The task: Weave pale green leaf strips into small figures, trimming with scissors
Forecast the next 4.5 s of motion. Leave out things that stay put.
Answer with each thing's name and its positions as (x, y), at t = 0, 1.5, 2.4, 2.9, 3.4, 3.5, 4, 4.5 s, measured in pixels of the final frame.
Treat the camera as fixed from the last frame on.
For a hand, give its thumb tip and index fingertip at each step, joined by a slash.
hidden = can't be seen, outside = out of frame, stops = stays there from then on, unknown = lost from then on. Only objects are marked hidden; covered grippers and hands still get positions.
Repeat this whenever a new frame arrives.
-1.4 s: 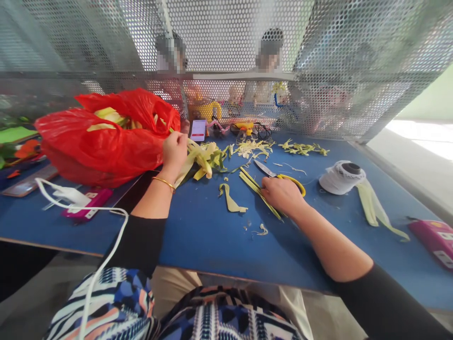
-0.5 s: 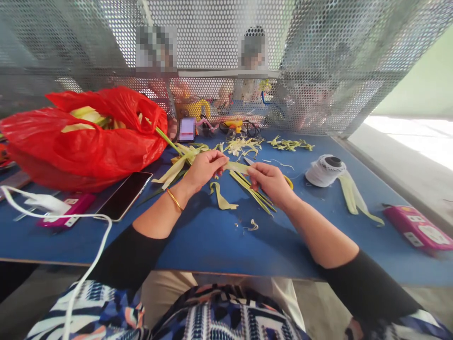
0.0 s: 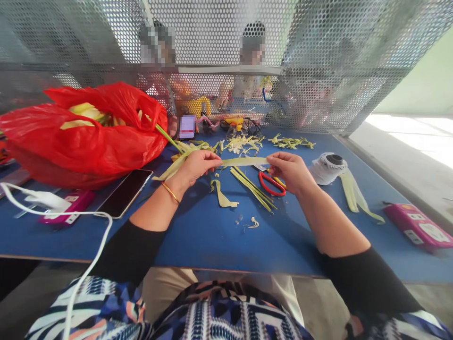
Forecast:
long pale leaf strip: (244, 161) (243, 163) (225, 148) (376, 105) (341, 139) (336, 135) hidden hidden
tapered green leaf piece: hidden hidden hidden hidden hidden hidden (236, 128) (245, 162)
left hand: (222, 164)/(220, 164) (229, 156)/(233, 148) (215, 150)/(211, 160) (191, 147)/(193, 143) (193, 146)/(193, 142) (203, 147)/(207, 147) (220, 124)/(222, 127) (238, 157)/(234, 157)
right hand: (262, 159)/(269, 163) (258, 163)/(260, 168) (250, 166)/(250, 155) (370, 138)/(354, 136) (348, 147)/(348, 153) (335, 144)/(337, 146) (294, 141)/(291, 144) (256, 166)/(262, 172)

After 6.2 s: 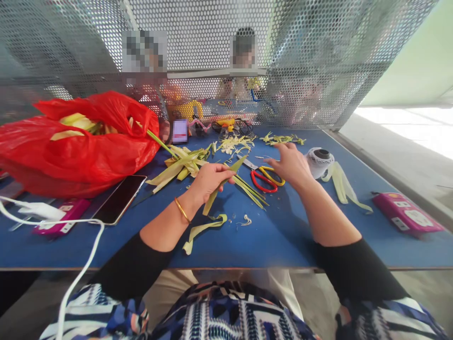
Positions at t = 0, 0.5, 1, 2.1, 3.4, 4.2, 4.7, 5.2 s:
tapered green leaf piece: (228, 177) (222, 177) (230, 170) (234, 168) (236, 170) (370, 123) (356, 146) (339, 174)
wide pale husk leaf: hidden hidden hidden hidden hidden hidden (174, 166) (188, 147)
left hand: (239, 173)/(234, 176) (233, 161)/(224, 165) (233, 169)/(231, 169) (239, 173)/(234, 171) (241, 179)/(238, 177) (186, 142)/(187, 143) (176, 160)/(177, 156) unknown
right hand: (266, 157)/(268, 149) (220, 189)/(225, 192) (227, 178)/(235, 181) (232, 174)/(239, 175) (231, 172)/(237, 176) (350, 139)/(345, 141) unknown

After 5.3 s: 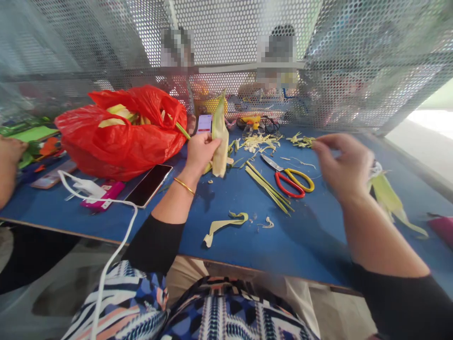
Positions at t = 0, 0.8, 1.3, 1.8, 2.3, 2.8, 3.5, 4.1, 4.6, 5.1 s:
wide pale husk leaf: (220, 138) (254, 150) (256, 149) (197, 128) (190, 146) (193, 150) (197, 157) stops
curled narrow leaf strip: (223, 224) (223, 224) (223, 224) (223, 224) (223, 224) (230, 214) (263, 162) (256, 163) (248, 192) (263, 200)
left hand: (220, 141)/(219, 144) (258, 168)/(255, 169) (259, 175)/(257, 177) (195, 146)/(194, 145) (187, 153)/(187, 150) (223, 150)/(220, 155) (249, 165)/(248, 173) (237, 141)/(233, 149) (262, 161)/(253, 160) (268, 171)/(268, 177)
right hand: (314, 144)/(312, 147) (259, 183)/(261, 182) (255, 179)/(261, 184) (263, 176)/(266, 181) (263, 182)/(263, 183) (242, 208)/(241, 213) (288, 161)/(287, 165) (274, 178)/(280, 184) (272, 171)/(268, 167) (269, 169)/(271, 175)

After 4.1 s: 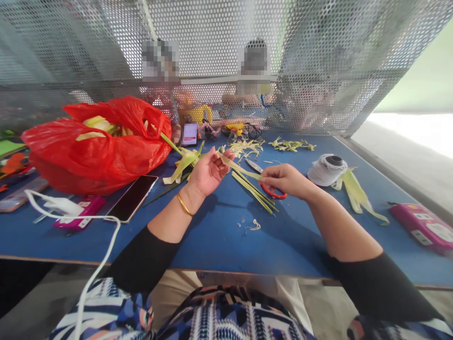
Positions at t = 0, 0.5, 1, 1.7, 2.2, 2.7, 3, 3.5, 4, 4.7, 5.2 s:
red and yellow scissors: (268, 185) (268, 185) (268, 185) (268, 185) (268, 185) (268, 185) (268, 185) (268, 185) (271, 179) (271, 164) (264, 176)
curled narrow leaf strip: (239, 168) (233, 196) (247, 203) (229, 205) (229, 203) (261, 171) (258, 169) (236, 195) (235, 193) (227, 185) (228, 186)
left hand: (220, 148)/(216, 156) (244, 166)/(236, 165) (251, 175)/(251, 180) (253, 175)/(250, 181) (251, 177)/(248, 181) (250, 184)/(252, 190) (238, 179)/(237, 187) (260, 167)/(260, 176) (251, 167)/(255, 171) (236, 157)/(239, 160) (239, 159)/(241, 163)
right hand: (257, 181)/(263, 186) (254, 175)/(250, 171) (250, 173)/(253, 178) (271, 158)/(276, 159) (247, 177)/(247, 177) (274, 152)/(280, 160) (277, 150)/(283, 158) (260, 165)/(264, 170) (274, 184)/(273, 178) (260, 173)/(259, 166) (252, 177)/(254, 177)

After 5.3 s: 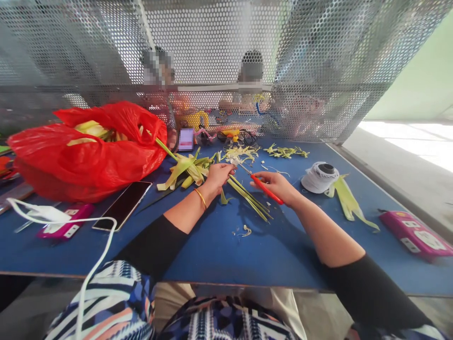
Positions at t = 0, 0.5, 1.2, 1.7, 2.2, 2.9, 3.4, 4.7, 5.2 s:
red and yellow scissors: (258, 183) (264, 182) (266, 183) (266, 183) (266, 183) (266, 183) (266, 183) (266, 174) (260, 185)
curled narrow leaf strip: (223, 194) (222, 191) (229, 193) (224, 209) (226, 204) (229, 200) (226, 211) (218, 208) (215, 207)
thin green leaf strip: hidden hidden hidden (239, 185) (243, 178) (231, 197) (225, 219) (210, 214) (207, 214)
left hand: (235, 166)/(236, 170) (234, 159)/(236, 164) (223, 168)/(224, 170) (222, 176)/(227, 177) (222, 178)/(231, 179) (222, 172)/(226, 172) (232, 172)/(239, 172) (227, 169)/(232, 172) (230, 168)/(231, 172)
right hand: (246, 184)/(248, 184) (263, 184)/(266, 179) (230, 210)/(238, 218) (251, 191)/(251, 194) (254, 187)/(252, 191) (238, 197)/(241, 203) (246, 188)/(246, 191) (258, 182)/(256, 174) (249, 191)/(245, 185)

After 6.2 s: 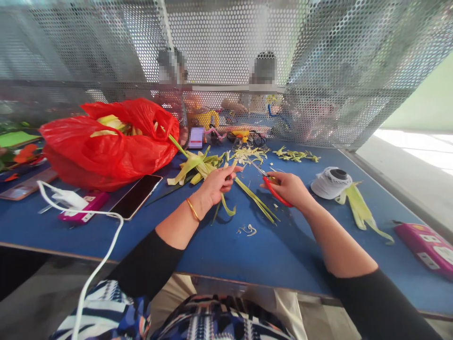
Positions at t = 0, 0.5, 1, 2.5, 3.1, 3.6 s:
curled narrow leaf strip: (226, 205) (242, 202) (241, 196) (238, 202) (232, 211) (235, 208)
thin green leaf strip: (217, 210) (244, 209) hidden hidden hidden hidden
thin green leaf strips: (258, 201) (258, 201) (246, 202) (247, 195) (235, 210) (239, 209)
thin green leaf strip: hidden hidden hidden hidden (247, 189) (245, 176)
right hand: (259, 184)/(263, 183) (257, 186)/(256, 190) (239, 198)/(245, 205) (245, 193)/(251, 196) (254, 195)/(257, 196) (254, 189)/(254, 193)

